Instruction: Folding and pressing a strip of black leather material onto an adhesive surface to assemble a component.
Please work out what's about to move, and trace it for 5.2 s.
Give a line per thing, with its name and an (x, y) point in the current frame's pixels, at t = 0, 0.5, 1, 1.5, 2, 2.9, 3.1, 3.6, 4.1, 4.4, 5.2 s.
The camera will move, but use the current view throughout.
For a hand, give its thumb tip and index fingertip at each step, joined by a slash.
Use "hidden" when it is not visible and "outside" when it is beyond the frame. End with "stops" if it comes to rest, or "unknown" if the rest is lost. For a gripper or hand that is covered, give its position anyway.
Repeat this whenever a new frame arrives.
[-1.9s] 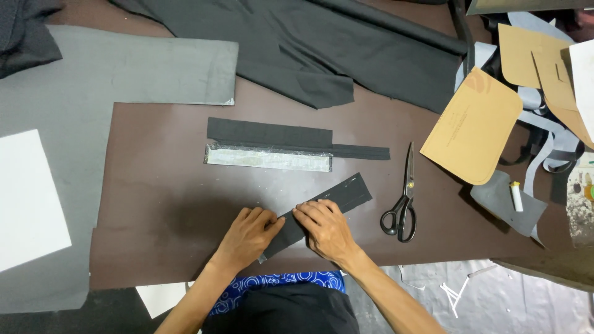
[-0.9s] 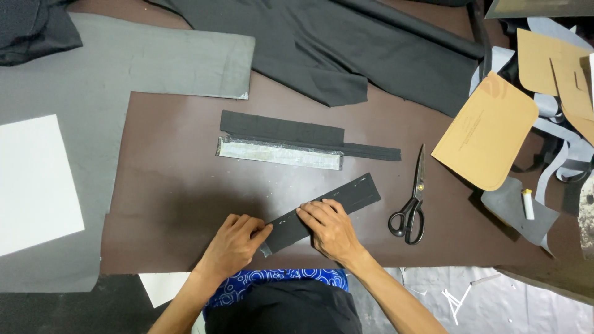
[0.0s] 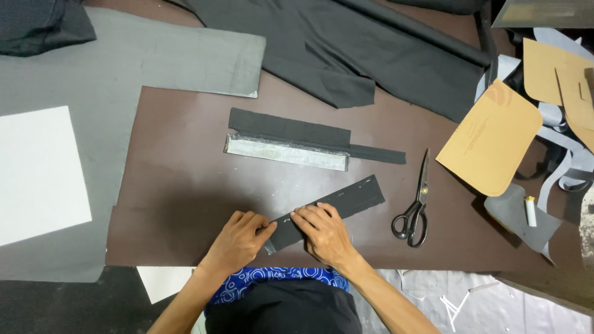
black leather strip: (322, 212) (319, 213) (319, 213) (318, 214) (318, 215) (308, 211) (302, 209) (295, 213) (294, 214) (297, 211) (313, 244)
left hand: (261, 231)/(274, 224) (253, 233)/(264, 228) (252, 233)/(262, 231) (251, 233)/(261, 231) (250, 236)/(261, 228) (241, 214)/(246, 205) (237, 204)/(241, 195) (221, 207)/(221, 192) (231, 214)/(228, 193) (232, 213)/(227, 188) (224, 230)/(206, 183)
right hand: (310, 224)/(293, 214) (294, 228)/(281, 220) (294, 227)/(281, 220) (281, 237)/(267, 227) (328, 216)/(314, 202) (360, 198)/(369, 178) (361, 203)/(368, 186) (357, 207)/(359, 201) (357, 211)/(359, 201) (364, 211)/(368, 198) (411, 242)/(421, 223)

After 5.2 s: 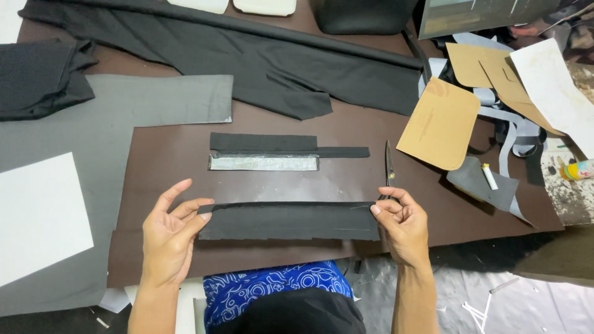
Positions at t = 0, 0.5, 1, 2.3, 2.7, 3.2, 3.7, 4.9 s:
black leather strip: (289, 221) (286, 229) (278, 231) (278, 237) (266, 236) (254, 228) (265, 213) (260, 202)
left hand: (209, 215)/(191, 181) (205, 225)/(181, 190) (253, 246)/(228, 195) (267, 235)/(253, 199) (250, 222)/(240, 191) (236, 187)/(211, 158) (253, 194)/(250, 177) (293, 244)/(288, 218)
right hand: (374, 208)/(380, 192) (373, 215)/(380, 198) (300, 240)/(302, 208) (294, 221)/(294, 221) (279, 237)/(270, 225) (277, 258)/(285, 264) (288, 253)/(287, 246) (308, 253)/(299, 225)

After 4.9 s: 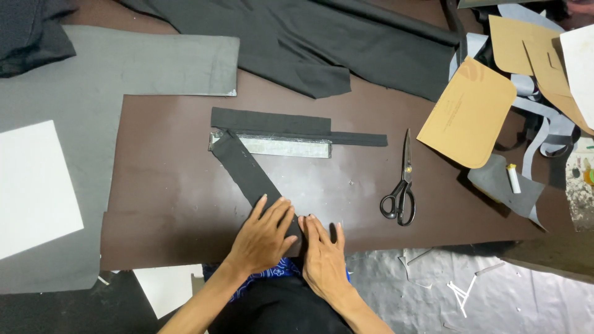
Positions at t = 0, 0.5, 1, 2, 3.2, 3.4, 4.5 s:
black leather strip: (264, 190) (261, 190) (264, 199) (256, 191) (264, 201) (264, 202) (262, 190)
left hand: (297, 238)/(294, 209) (284, 219)/(282, 193) (289, 222)/(280, 191) (260, 188)/(253, 164) (267, 216)/(263, 186) (269, 220)/(263, 193) (251, 209)/(239, 190)
right hand: (313, 248)/(305, 218) (301, 234)/(296, 206) (292, 234)/(293, 201) (263, 198)/(267, 170) (292, 234)/(301, 218) (298, 230)/(301, 224) (304, 221)/(304, 203)

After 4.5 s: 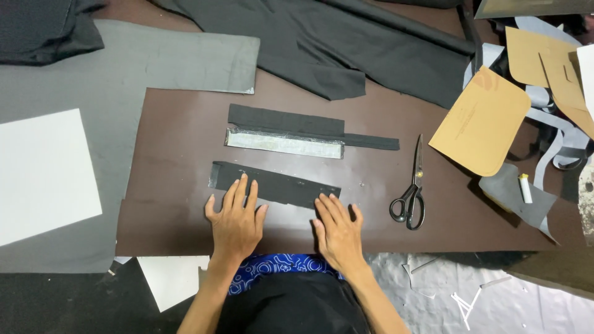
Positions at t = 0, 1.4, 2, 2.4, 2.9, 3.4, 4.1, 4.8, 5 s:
black leather strip: (276, 186) (279, 164) stops
left hand: (265, 204)/(254, 185) (254, 182)/(245, 167) (252, 183)/(244, 167) (253, 183)/(240, 165) stops
right hand: (316, 219)/(316, 201) (335, 183)/(339, 172) stops

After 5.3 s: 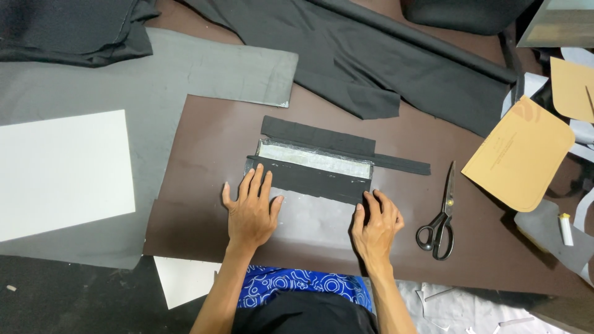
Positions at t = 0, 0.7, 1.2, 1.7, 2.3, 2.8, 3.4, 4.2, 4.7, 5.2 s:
black leather strip: (308, 180) (308, 180) (308, 180) (309, 182) (312, 182) (311, 180) (295, 216) (315, 285) (321, 282) (324, 276)
left hand: (282, 196)/(269, 176) (282, 195)/(269, 176) (282, 195)/(268, 175) (281, 196)/(268, 176) (267, 176)/(262, 172) (257, 173)/(247, 169) (276, 204)/(250, 168) (313, 258)/(292, 223) (316, 259)/(296, 226) (314, 259)/(304, 227)
right hand: (359, 205)/(364, 196) (358, 205)/(364, 195) (359, 205)/(364, 195) (359, 207)/(364, 196) (360, 207)/(365, 196) (360, 206)/(365, 197) (347, 228)/(365, 204) (330, 267)/(342, 258) (334, 263)/(361, 251) (347, 252)/(365, 231)

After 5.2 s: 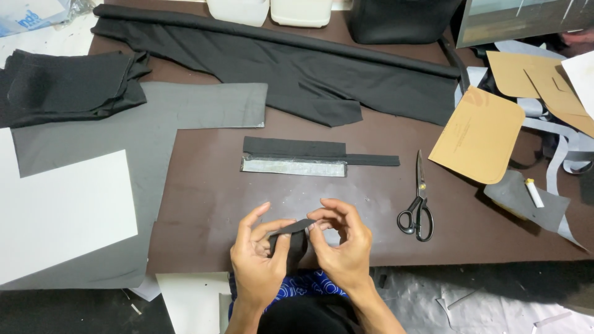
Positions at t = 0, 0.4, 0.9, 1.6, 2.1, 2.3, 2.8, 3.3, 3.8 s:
left hand: (284, 234)/(271, 206) (290, 230)/(271, 207) (284, 235)/(270, 198) (293, 224)/(275, 191) (292, 226)/(291, 215) (285, 223)/(282, 208) (284, 228)/(288, 218) (285, 232)/(291, 224) (296, 232)/(288, 209)
right hand: (312, 225)/(322, 203) (302, 226)/(311, 228) (315, 228)/(313, 230) (311, 221)/(315, 210) (313, 223)/(312, 213) (315, 225)/(316, 212) (316, 225)/(312, 214) (323, 232)/(310, 219) (311, 232)/(311, 223)

